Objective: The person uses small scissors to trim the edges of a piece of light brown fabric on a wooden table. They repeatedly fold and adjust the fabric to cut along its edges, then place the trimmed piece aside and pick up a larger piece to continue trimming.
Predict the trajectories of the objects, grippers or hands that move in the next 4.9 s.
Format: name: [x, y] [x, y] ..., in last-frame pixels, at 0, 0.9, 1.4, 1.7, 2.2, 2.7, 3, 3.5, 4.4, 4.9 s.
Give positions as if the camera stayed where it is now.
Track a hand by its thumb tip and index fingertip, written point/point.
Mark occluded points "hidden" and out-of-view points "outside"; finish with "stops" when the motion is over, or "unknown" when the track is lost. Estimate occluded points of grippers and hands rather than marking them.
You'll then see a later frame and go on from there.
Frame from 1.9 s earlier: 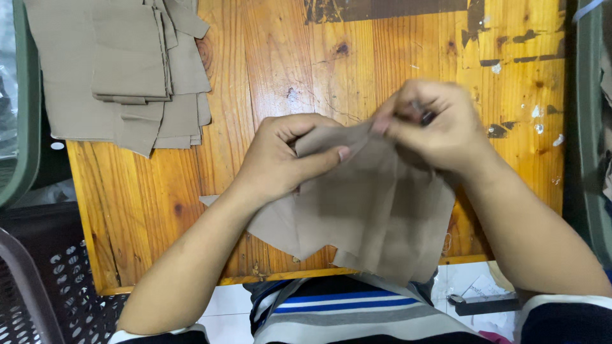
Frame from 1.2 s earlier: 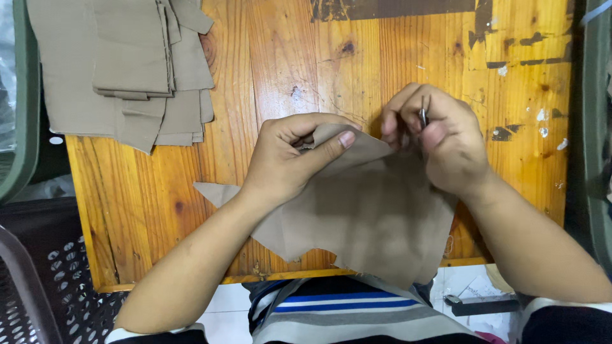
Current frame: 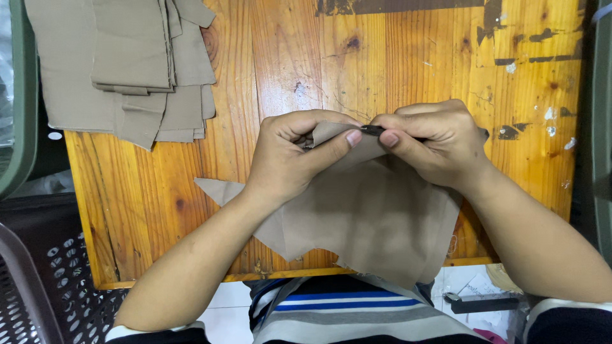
small black thread scissors: [384, 132] [412, 131] [401, 125] [380, 123] [383, 135] [383, 134] [383, 133] [379, 128] [454, 95] [443, 112]
long light brown fabric piece: [363, 212] [364, 217] [366, 213] [365, 210] [363, 211] [364, 211] [364, 211] [363, 212] [333, 179] [324, 165]
left hand: [357, 136]/[360, 127] [361, 154]/[361, 134] [360, 135]/[364, 123] [354, 125]/[360, 116] [358, 135]/[362, 131] [363, 133]/[368, 127] [364, 135]/[369, 126] [359, 134]/[364, 125] [223, 45]/[245, 36] [154, 17]/[173, 11]
right hand: [383, 135]/[370, 135] [368, 157]/[373, 130] [392, 128]/[375, 105] [387, 126]/[376, 119] [375, 132]/[372, 126] [375, 130]/[373, 124] [373, 131]/[373, 125] [383, 126]/[378, 124] [408, 148]/[429, 116] [417, 151]/[443, 134]

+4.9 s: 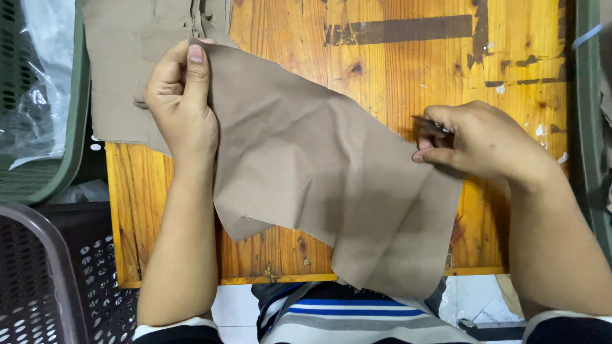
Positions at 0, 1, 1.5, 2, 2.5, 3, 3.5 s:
small black thread scissors: [438, 127] [455, 53] [465, 11] [465, 183] [568, 198] [495, 197] [541, 189]
long light brown fabric piece: [330, 172] [326, 56] [349, 62] [344, 92] [394, 97] [391, 90] [407, 88]
left hand: [196, 49]/[210, 45] [166, 62]/[176, 68] [269, 199]/[270, 211] [340, 247]/[351, 229] [411, 277]/[416, 278] [306, 80]/[291, 69] [297, 66]/[295, 72]

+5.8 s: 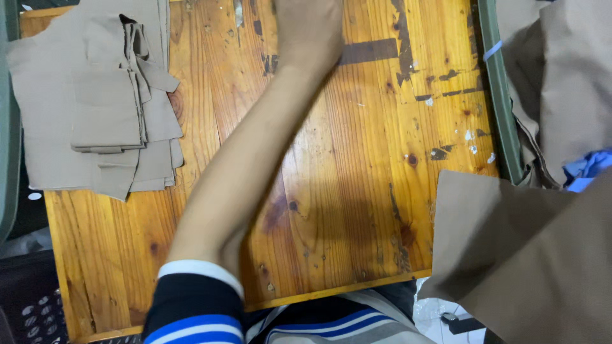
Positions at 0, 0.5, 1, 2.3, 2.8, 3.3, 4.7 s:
small black thread scissors: hidden hidden hidden [462, 42] [408, 97] [403, 93] [421, 190]
long light brown fabric piece: hidden hidden [333, 123] [267, 157] [251, 192] [239, 199] [218, 218]
left hand: [303, 20]/[329, 11] [417, 228]/[441, 214] [165, 202]/[166, 199] [273, 231]/[276, 183] [251, 203]/[228, 210] [377, 171]/[357, 123] [367, 231]/[366, 220]

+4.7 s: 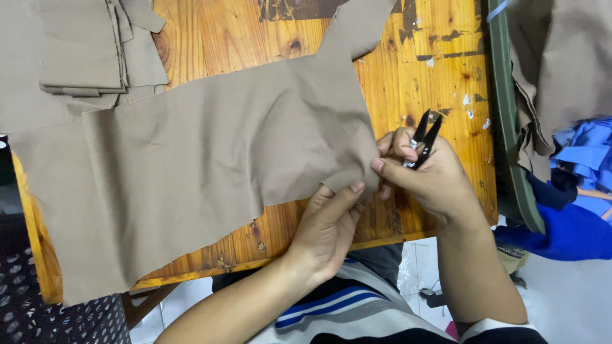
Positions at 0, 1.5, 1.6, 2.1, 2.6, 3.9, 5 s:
small black thread scissors: [425, 140] [393, 191] [390, 194] [380, 180] [379, 181] [390, 186] [383, 186]
long light brown fabric piece: [210, 162] [222, 146] [220, 147] [218, 149] stops
left hand: [369, 180]/[367, 170] [360, 154]/[349, 176] [360, 153]/[349, 179] [365, 157]/[373, 167] [365, 157]/[372, 167] [363, 155]/[358, 173] [365, 160]/[358, 177]
right hand: [374, 166]/[411, 168] [397, 187]/[384, 207] [394, 194]/[381, 205] [385, 180]/[377, 198] [384, 182]/[378, 199] [394, 188]/[380, 193] [386, 185]/[380, 199]

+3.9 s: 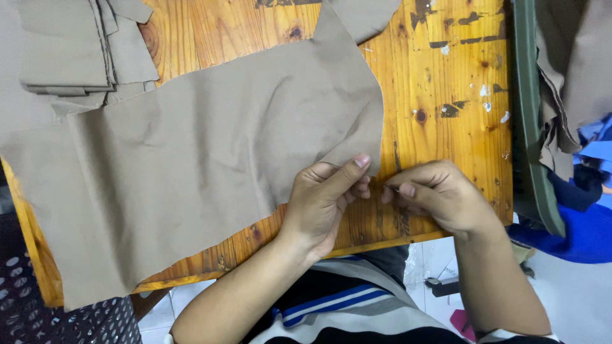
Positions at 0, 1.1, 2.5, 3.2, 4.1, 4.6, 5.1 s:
small black thread scissors: [395, 189] [388, 190] [424, 178] [424, 186] [391, 205] stops
left hand: [366, 159]/[361, 178] [368, 163]/[360, 181] [389, 172]/[382, 172] [389, 172]/[381, 172] [389, 167]/[379, 195] [389, 169]/[379, 196] [381, 167]/[374, 195]
right hand: [400, 191]/[385, 196] [391, 189]/[384, 204] [390, 179]/[399, 170] [392, 185]/[394, 182] [403, 189]/[372, 221] [401, 191]/[371, 219] [402, 193]/[378, 227]

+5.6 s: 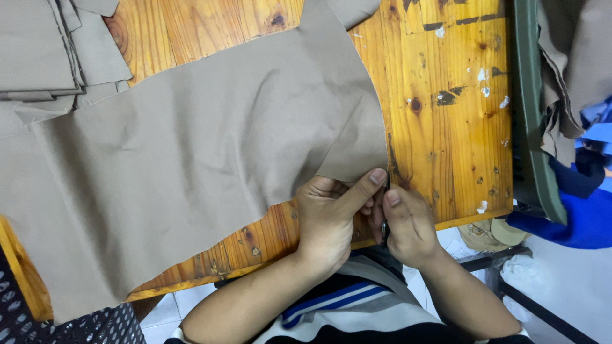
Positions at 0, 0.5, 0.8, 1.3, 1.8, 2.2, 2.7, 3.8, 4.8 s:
small black thread scissors: [386, 208] [387, 210] [387, 211] [394, 204] [395, 203] [394, 204] [394, 201] [405, 190] [425, 182]
long light brown fabric piece: [199, 159] [201, 161] [201, 162] [200, 162] [203, 162] [205, 162] [202, 162] [203, 164] [243, 186]
left hand: [380, 170]/[372, 190] [383, 176]/[376, 190] [382, 177]/[375, 189] [382, 179]/[373, 188] [402, 191]/[392, 197] [398, 190]/[395, 201] [393, 192]/[391, 195] [398, 191]/[392, 192] [302, 51]/[313, 42]
right hand: [395, 189]/[374, 227] [395, 187]/[373, 230] [394, 186]/[371, 227] [403, 182]/[377, 223] [400, 178]/[376, 232] [402, 178]/[381, 229] [405, 180]/[383, 227] [422, 165]/[391, 202] [406, 188]/[436, 207]

